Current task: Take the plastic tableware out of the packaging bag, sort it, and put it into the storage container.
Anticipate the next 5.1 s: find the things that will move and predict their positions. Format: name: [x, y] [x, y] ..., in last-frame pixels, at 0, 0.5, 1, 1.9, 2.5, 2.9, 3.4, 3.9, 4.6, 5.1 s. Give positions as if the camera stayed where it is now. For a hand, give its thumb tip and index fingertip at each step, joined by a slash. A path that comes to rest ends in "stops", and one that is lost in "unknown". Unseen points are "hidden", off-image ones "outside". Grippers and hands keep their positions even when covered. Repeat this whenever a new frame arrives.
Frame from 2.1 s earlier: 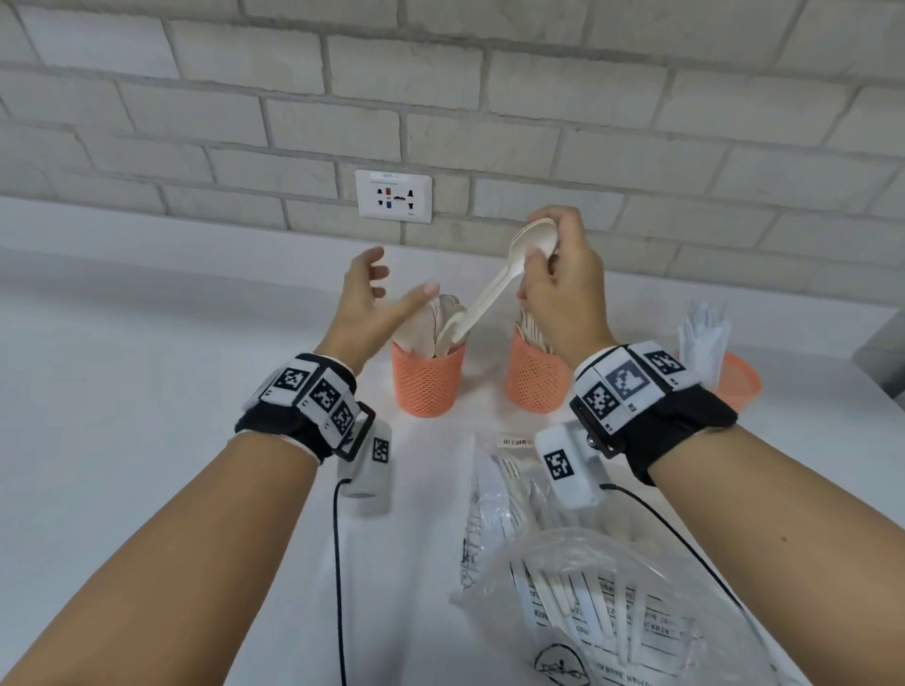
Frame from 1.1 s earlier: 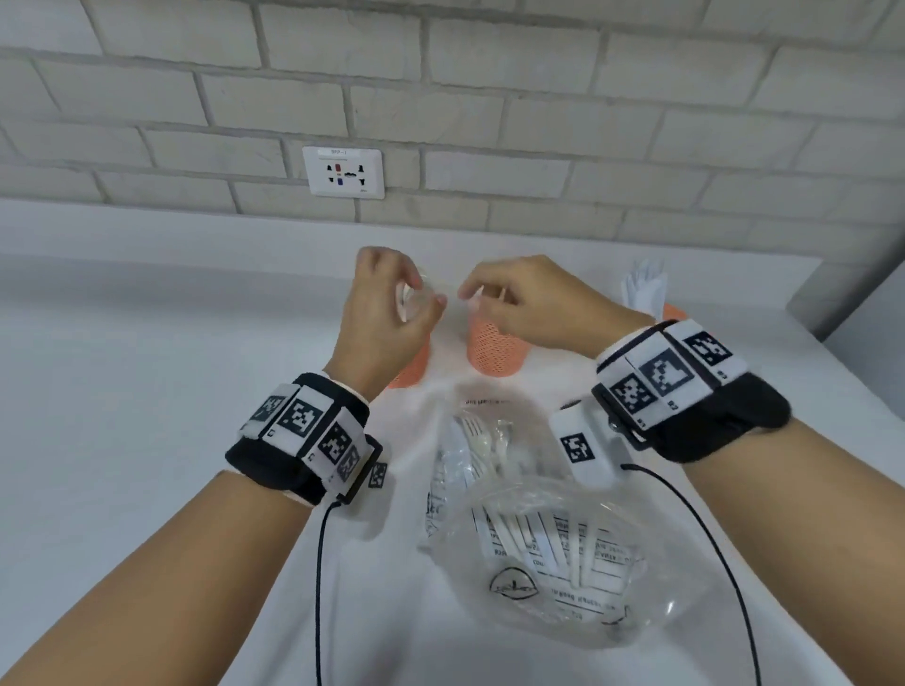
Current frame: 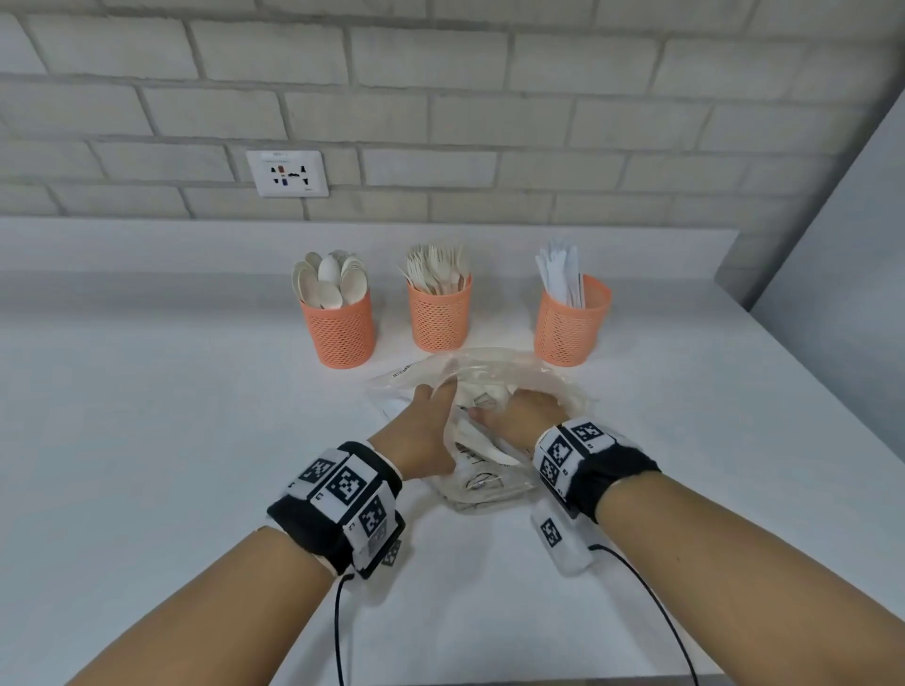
clear plastic packaging bag: [481, 424] [474, 421] [469, 430] [482, 436] [488, 422] [501, 416] [471, 424] [495, 417] stops
bunch of mixed white cutlery: [481, 436] hidden hidden [498, 415] [530, 417] [536, 405] [560, 402] [523, 311] [455, 278] [486, 293]
left hand: [445, 462]/[455, 373] [445, 442]/[448, 357] [439, 454]/[444, 374] [461, 440]/[434, 367] [503, 468]/[485, 336] [496, 471]/[480, 345] [432, 411]/[439, 378] [468, 311]/[473, 328] [487, 269]/[497, 281] [512, 277]/[530, 287]
right hand: [468, 405]/[509, 405] [435, 459]/[469, 380] [445, 456]/[457, 390] [489, 435]/[480, 428] [490, 399]/[487, 393] [501, 392]/[491, 378] [570, 436]/[543, 415] [504, 345]/[499, 290] [498, 290]/[482, 285] [503, 258]/[490, 287]

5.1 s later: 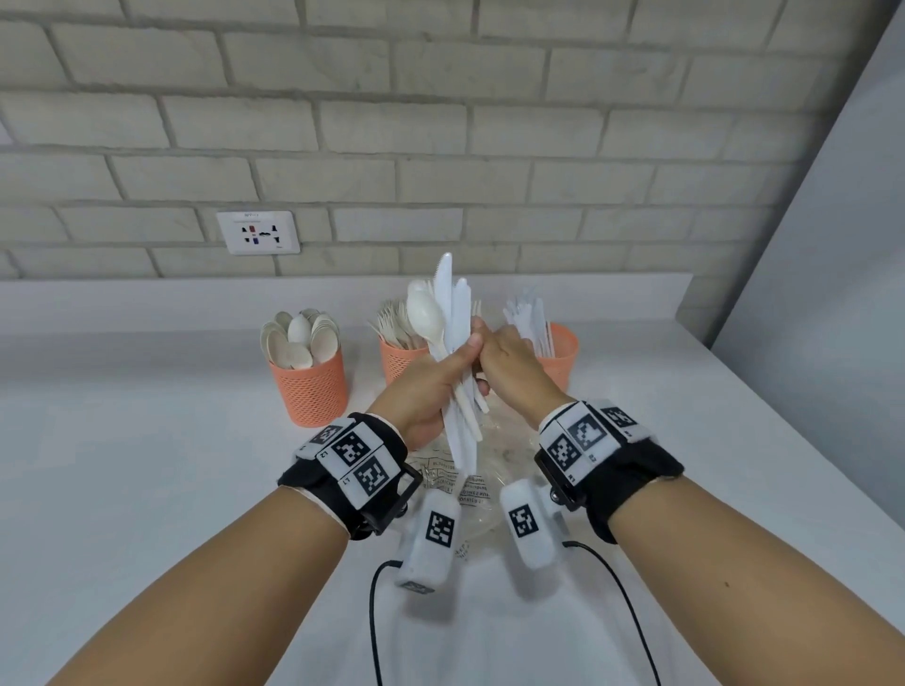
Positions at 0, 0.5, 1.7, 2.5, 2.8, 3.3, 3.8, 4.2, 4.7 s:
bunch of mixed white cutlery: [452, 356] [440, 352] [424, 344] [434, 341] [444, 347] [441, 348] [442, 345] [425, 342] [395, 354]
white plastic knife: hidden hidden hidden [438, 378] [449, 372] [551, 285] [550, 329] hidden hidden
left hand: [478, 336]/[498, 343] [445, 308]/[482, 332] [447, 322]/[458, 334] [458, 322]/[469, 326] [469, 335]/[479, 333] [460, 331]/[474, 328] [460, 327]/[464, 342] [447, 309]/[437, 345] [420, 333]/[441, 344]
right hand: [470, 317]/[459, 343] [450, 343]/[446, 356] [526, 276]/[524, 283] [505, 264]/[500, 254] [440, 318]/[446, 313] [566, 238]/[569, 243] [558, 329]/[561, 328] [445, 307]/[437, 338] [449, 271]/[438, 287]

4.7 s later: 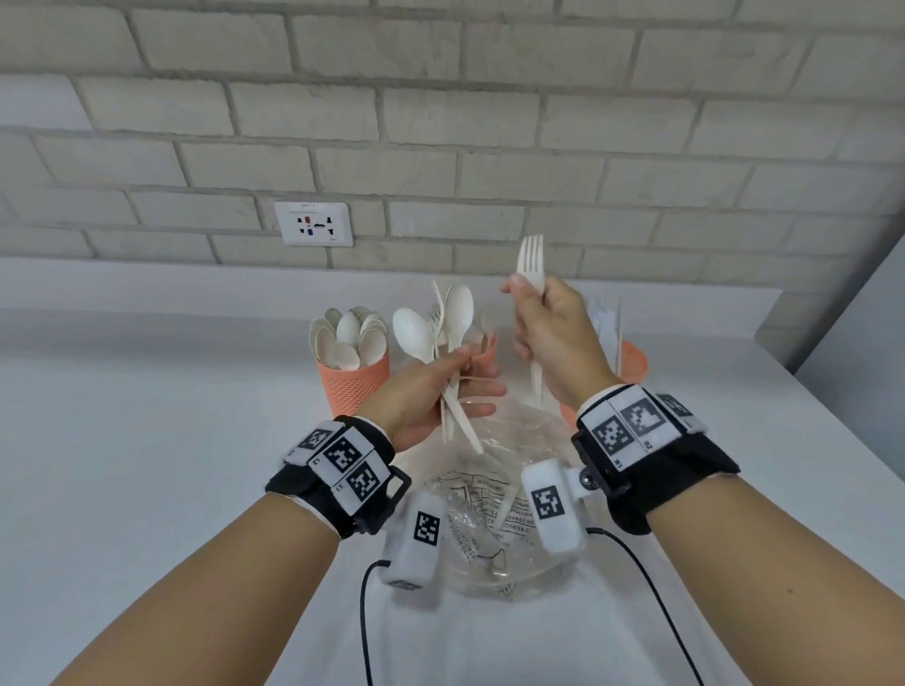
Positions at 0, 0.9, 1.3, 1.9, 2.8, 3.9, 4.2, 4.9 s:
clear plastic packaging bag: [488, 506] [488, 506] [488, 506] [488, 506] [488, 506] [486, 519] [501, 485] [517, 501]
bunch of mixed white cutlery: [447, 365] [361, 331] [377, 336] [380, 335] [364, 315] hidden hidden hidden
white plastic fork: [533, 311] [489, 289] [511, 254] hidden hidden hidden hidden hidden
left hand: [476, 345]/[498, 358] [381, 317]/[384, 334] [394, 318]/[401, 335] [416, 331]/[396, 355] [374, 374]/[313, 295] [462, 478]/[464, 484] [461, 449]/[500, 395] [490, 472]/[526, 399]
right hand: [514, 279]/[501, 296] [490, 288]/[489, 285] [508, 224]/[492, 230] [419, 261]/[409, 247] [372, 265]/[365, 261] [458, 447]/[456, 473] [532, 520]/[533, 544] [491, 478]/[510, 446]

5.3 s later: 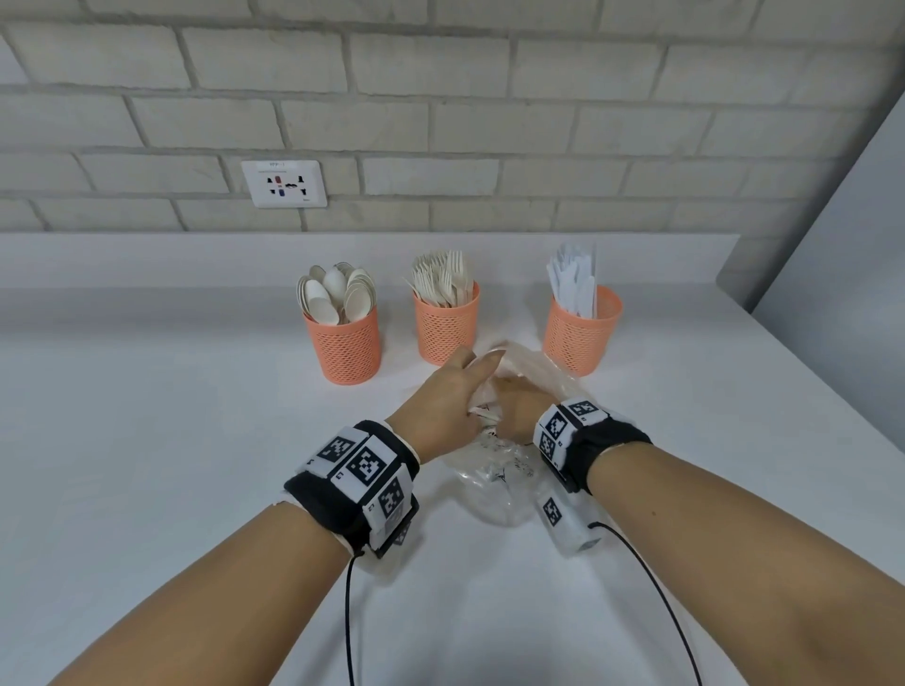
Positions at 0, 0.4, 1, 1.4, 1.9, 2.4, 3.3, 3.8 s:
clear plastic packaging bag: [506, 438] [499, 435] [481, 442] [468, 461] stops
three white plastic spoons: hidden hidden [484, 391] [520, 325] [386, 322] [398, 323] [352, 331] [340, 250]
left hand: [472, 413]/[502, 348] [427, 407]/[479, 360] [394, 415]/[437, 375] [428, 389]/[456, 393] [393, 291]/[411, 310] [384, 287]/[433, 300] [383, 327]/[383, 332] [355, 332]/[289, 268]
right hand: [499, 421]/[491, 384] [510, 431]/[488, 412] [483, 412]/[481, 424] [504, 311]/[494, 309] [465, 293]/[431, 317] [402, 338]/[393, 323] [346, 288]/[329, 257] [355, 210]/[328, 198]

